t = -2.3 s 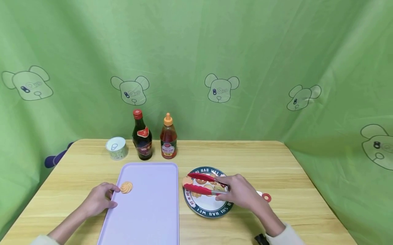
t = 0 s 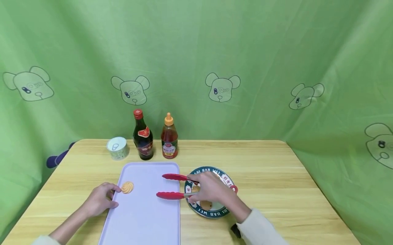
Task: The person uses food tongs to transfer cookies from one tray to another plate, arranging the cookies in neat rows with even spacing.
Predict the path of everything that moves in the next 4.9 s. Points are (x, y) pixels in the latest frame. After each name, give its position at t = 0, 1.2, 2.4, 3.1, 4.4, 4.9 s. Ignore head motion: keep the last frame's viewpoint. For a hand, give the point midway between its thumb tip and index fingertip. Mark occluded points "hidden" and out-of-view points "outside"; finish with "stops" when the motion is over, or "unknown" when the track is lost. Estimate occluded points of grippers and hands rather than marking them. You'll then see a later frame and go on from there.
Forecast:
red-tipped metal tongs: (195, 188) (157, 186) (186, 181) (219, 184) (259, 203) (260, 204)
swirled butter cookie: (128, 187) (128, 187) (154, 178) (183, 178) (217, 200) (218, 200)
right hand: (196, 187) (163, 186) (190, 180) (220, 182) (257, 202) (258, 204)

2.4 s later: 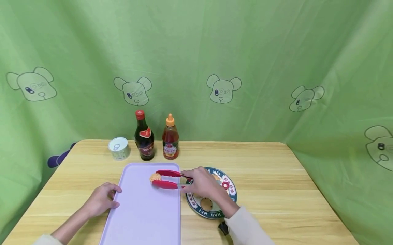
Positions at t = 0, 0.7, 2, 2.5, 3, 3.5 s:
red-tipped metal tongs: (187, 182) (220, 185) (259, 204) (261, 205) (261, 199) (258, 184)
swirled butter cookie: (155, 178) (184, 179) (218, 201) stops
right hand: (191, 180) (221, 183) (257, 203) (259, 205) (259, 195) (258, 180)

